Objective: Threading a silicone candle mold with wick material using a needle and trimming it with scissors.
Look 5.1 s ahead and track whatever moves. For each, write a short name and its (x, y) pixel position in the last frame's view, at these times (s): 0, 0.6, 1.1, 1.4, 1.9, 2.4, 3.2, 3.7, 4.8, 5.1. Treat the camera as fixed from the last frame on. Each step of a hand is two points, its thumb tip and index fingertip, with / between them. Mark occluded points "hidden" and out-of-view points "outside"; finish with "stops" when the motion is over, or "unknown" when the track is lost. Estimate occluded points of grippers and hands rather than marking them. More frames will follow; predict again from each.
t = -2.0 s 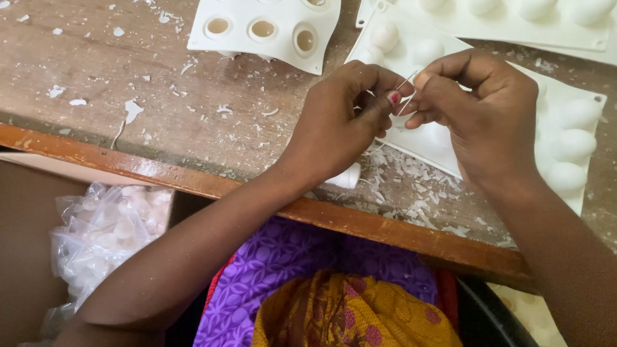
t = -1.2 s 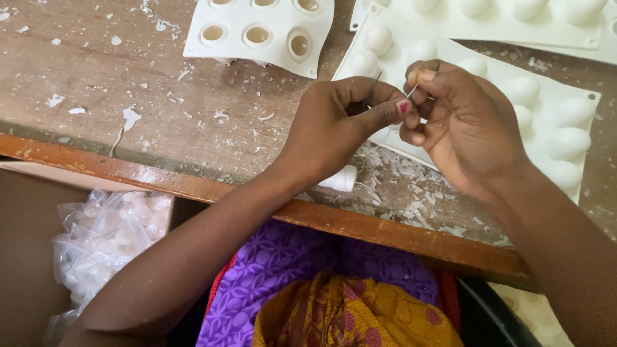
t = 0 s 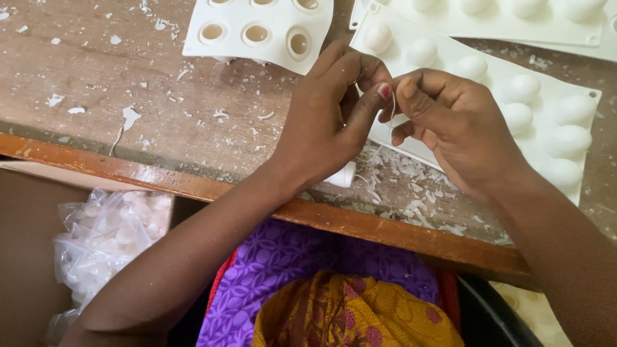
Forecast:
white wick thread: (393, 102) (406, 99) (400, 98) (399, 106) (401, 108) (399, 110) (399, 107) (399, 108) (400, 106) (399, 92)
left hand: (385, 88)/(380, 82) (370, 99)/(391, 54) (381, 99)/(391, 40) (379, 97)/(377, 82) (381, 100)/(380, 95) stops
right hand: (405, 87)/(384, 102) (415, 84)/(407, 83) (408, 82)/(405, 74) (409, 77)/(405, 75) (407, 81)/(406, 78) (401, 82)/(402, 82) (407, 81)/(403, 82) (404, 83)/(400, 83) (402, 79)/(402, 77) (422, 74)/(408, 75)

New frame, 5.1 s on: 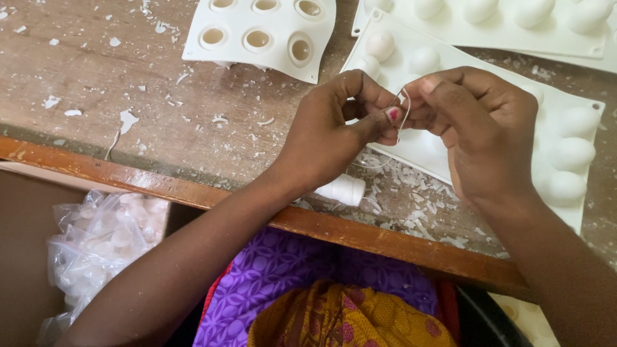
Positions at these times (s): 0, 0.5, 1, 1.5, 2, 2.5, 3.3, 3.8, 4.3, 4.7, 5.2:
long metal needle: (396, 97) (399, 102) (398, 113) (400, 114) (399, 114) (377, 105) (416, 76) (450, 73) (465, 80) (446, 101) (442, 113)
white wick thread: (409, 104) (411, 108) (413, 122) (411, 123) (407, 122) (411, 111) (409, 129) (415, 125) (415, 145) (431, 159) (417, 188)
left hand: (393, 114)/(390, 109) (399, 114)/(388, 118) (390, 118)/(389, 114) (393, 119)/(393, 113) (369, 118)/(392, 105) (364, 102)/(381, 102) (393, 105)/(400, 74) (408, 140)/(396, 137) (364, 64)/(362, 58) (416, 38)/(419, 10) (420, 52)/(411, 33)
right hand: (432, 87)/(417, 88) (433, 88)/(419, 91) (420, 99)/(417, 102) (422, 100)/(415, 106) (419, 98)/(421, 102) (447, 95)/(442, 106) (415, 116)/(414, 85) (431, 102)/(428, 92) (458, 99)/(455, 87) (445, 123)/(439, 116) (446, 132)/(440, 128)

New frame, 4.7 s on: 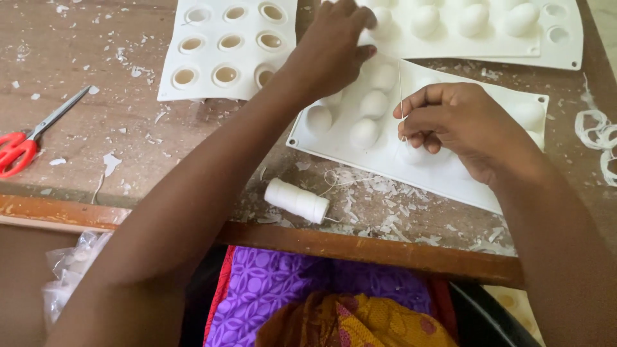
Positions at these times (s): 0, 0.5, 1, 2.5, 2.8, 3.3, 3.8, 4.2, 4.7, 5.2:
long metal needle: (402, 104) (401, 116) (401, 128) (388, 110) (386, 111) (381, 110) (403, 129) (402, 137) (401, 142) (425, 58)
white silicone mold with domes: (426, 118) (425, 119) (421, 119) (415, 120) (413, 120) (412, 122) (429, 126) (424, 127) (422, 132) (421, 134)
white wick thread: (397, 159) (388, 188) (392, 197) (387, 162) (383, 164) (373, 145) (389, 170) (387, 173) (389, 178) (385, 145)
left hand: (373, 50)/(372, 25) (376, 62)/(367, 46) (360, 81)/(362, 48) (366, 76)/(370, 44) (369, 71)/(370, 49) (377, 115)/(387, 58) (395, 88)/(420, 76) (405, 83)/(437, 91) (412, 87)/(443, 103) (384, 106)/(410, 94)
right hand: (406, 124)/(401, 119) (407, 133)/(403, 130) (411, 154)/(408, 149) (398, 119)/(395, 116) (398, 121)/(393, 118) (391, 105)/(410, 89) (449, 57)/(446, 66) (427, 90)/(419, 93) (423, 107)/(419, 105) (426, 59)/(423, 68)

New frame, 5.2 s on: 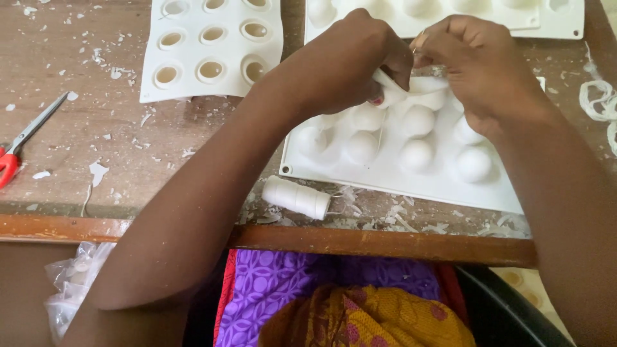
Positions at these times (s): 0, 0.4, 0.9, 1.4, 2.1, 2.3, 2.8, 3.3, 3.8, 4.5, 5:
long metal needle: (417, 40) (504, 10) (469, 24) (432, 39) (430, 142) (381, 193) (362, 185) stops
white silicone mold with domes: (418, 120) (417, 120) (425, 133) (395, 124) stops
red-handled scissors: (12, 149) (12, 149) (12, 149) (12, 149) (30, 141) (18, 122) (320, 67) (372, 67) (452, 108) (395, 91) (386, 99)
white wick thread: (381, 135) (352, 161) (342, 157) (333, 154) (333, 154) (333, 154) (333, 154) (333, 154) (302, 159) (342, 92) (346, 93)
left hand: (378, 95)/(404, 79) (363, 90)/(385, 56) (370, 191)/(372, 176) (300, 79)/(286, 40) (44, 126)/(38, 121) (32, 100)/(34, 99) (309, 39)/(304, 46) (345, 72)/(335, 66) (327, 111)/(316, 111) (342, 105)/(334, 104) (343, 112)/(336, 110)
right hand: (418, 42)/(415, 52) outside (429, 60)/(431, 63) (442, 46)/(436, 30) (403, 124)/(404, 120) (396, 193)/(393, 194) (366, 110)/(372, 73) (399, 93)/(397, 64) (468, 111)/(455, 127) (423, 67)/(405, 111) (405, 85)/(391, 124)

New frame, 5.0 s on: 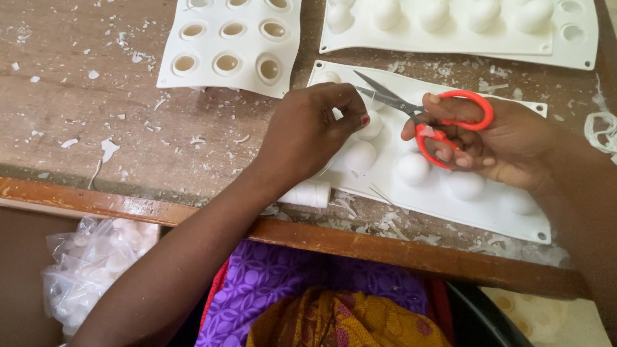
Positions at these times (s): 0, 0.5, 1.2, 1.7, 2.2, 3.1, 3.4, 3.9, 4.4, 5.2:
long metal needle: (382, 196) (382, 196) (382, 196) (382, 196) (382, 196) (442, 210) (466, 205) (533, 192) (395, 162) (378, 179)
red-handled scissors: (415, 111) (428, 104) (385, 63) (207, 65) (138, 89) (47, 121) stops
white wick thread: (371, 100) (321, 169) (374, 200) (374, 200) (374, 200) (431, 205) (432, 180) (418, 178) (362, 182) (344, 166)
left hand: (365, 119)/(357, 116) (332, 110)/(319, 107) (363, 89)/(355, 59) (193, 35)/(198, 32) (70, 80)/(55, 73) (417, 189)/(405, 179) (412, 164)/(394, 161) (395, 145)/(392, 141) (373, 130)/(367, 127) (366, 129)/(361, 126)
right hand: (430, 98)/(411, 136) (429, 119)/(415, 125) (395, 88)/(390, 60) (397, 161)/(394, 153) (420, 204)/(430, 203) (428, 204)/(445, 199) (466, 209)/(476, 202) (509, 176)/(496, 150) (399, 110)/(403, 88) (391, 131)/(394, 117)

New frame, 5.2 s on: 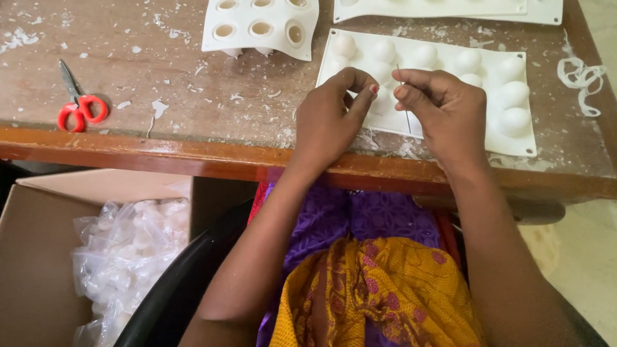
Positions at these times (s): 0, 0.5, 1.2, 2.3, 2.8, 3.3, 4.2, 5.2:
long metal needle: (404, 98) (408, 101) (406, 101) (391, 88) (390, 91) (390, 92) (388, 92) (383, 89)
white wick thread: (377, 88) (392, 90) (394, 93) (383, 83) (383, 85) (384, 86) (383, 86) (378, 84)
left hand: (376, 88)/(369, 89) (388, 97)/(379, 86) (385, 97)/(380, 91) (376, 90)/(372, 85) stops
right hand: (397, 88)/(397, 78) (397, 92)/(394, 88) (396, 94)/(396, 90) (389, 94)/(393, 90) stops

